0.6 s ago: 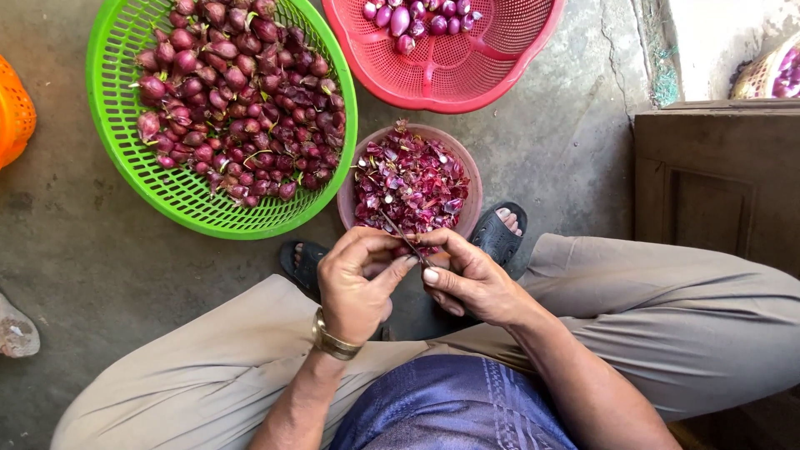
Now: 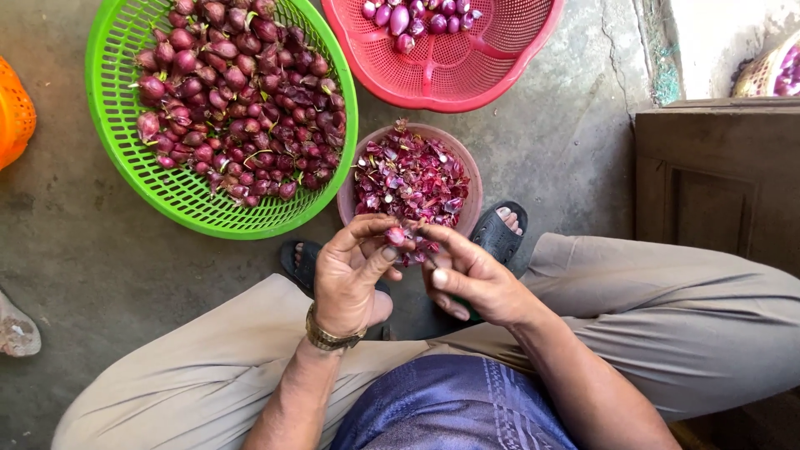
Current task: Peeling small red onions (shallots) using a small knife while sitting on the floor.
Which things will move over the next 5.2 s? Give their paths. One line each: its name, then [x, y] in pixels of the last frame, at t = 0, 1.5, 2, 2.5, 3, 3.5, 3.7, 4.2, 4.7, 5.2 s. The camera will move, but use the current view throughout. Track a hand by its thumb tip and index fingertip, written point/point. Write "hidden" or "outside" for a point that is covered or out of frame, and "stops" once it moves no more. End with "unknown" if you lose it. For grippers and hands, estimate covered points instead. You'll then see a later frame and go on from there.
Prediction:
small knife with green handle: [435, 265] [428, 263] [431, 260] [444, 246] [469, 225] [446, 249] [439, 256] [433, 273] [419, 259] [431, 247]
small red shallot: [396, 236] [396, 239] [398, 237] [395, 230] [403, 45] stops
small red shallot: hidden hidden hidden hidden hidden [304, 142] [351, 181] [386, 234] [395, 245] [381, 226]
left hand: [394, 245]/[390, 224] [400, 248]/[387, 235] [403, 253]/[393, 228] [388, 236]/[389, 224] [286, 117]/[284, 113] [315, 152]/[302, 130] [349, 183]/[341, 161] [390, 242]/[377, 219] [411, 255]/[394, 240] [381, 236]/[366, 216]
right hand: [435, 275]/[414, 226] [427, 281]/[403, 234] [433, 277]/[410, 216] [440, 251]/[427, 204] [454, 220]/[454, 244] [428, 244]/[419, 200] [427, 248]/[411, 207] [429, 277]/[407, 226] [426, 273]/[406, 234] [432, 257]/[417, 210]

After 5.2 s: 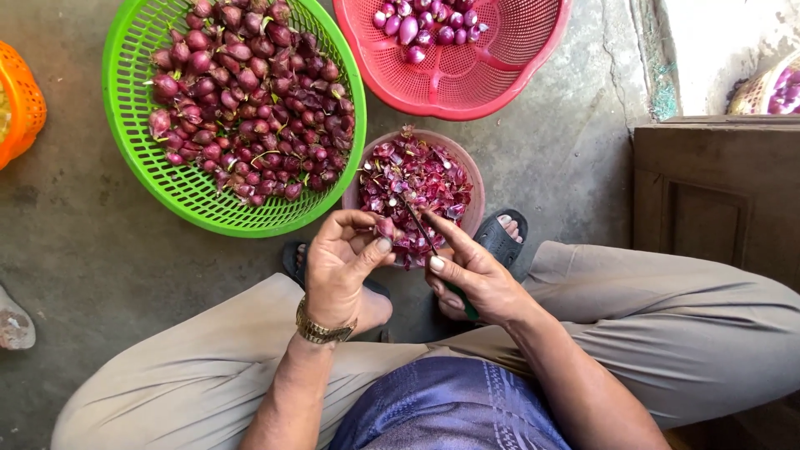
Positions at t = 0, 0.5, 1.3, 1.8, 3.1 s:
small red shallot: [385, 229] [396, 244] [393, 231] [406, 243] [397, 235]
left hand: [386, 238]/[370, 218] [411, 254]/[392, 237] [393, 240]/[387, 219] [411, 251]/[400, 232] [401, 247]/[395, 228]
right hand: [435, 261]/[421, 214] [430, 282]/[411, 233] [437, 272]/[422, 215] [440, 254]/[425, 217] [442, 261]/[427, 219]

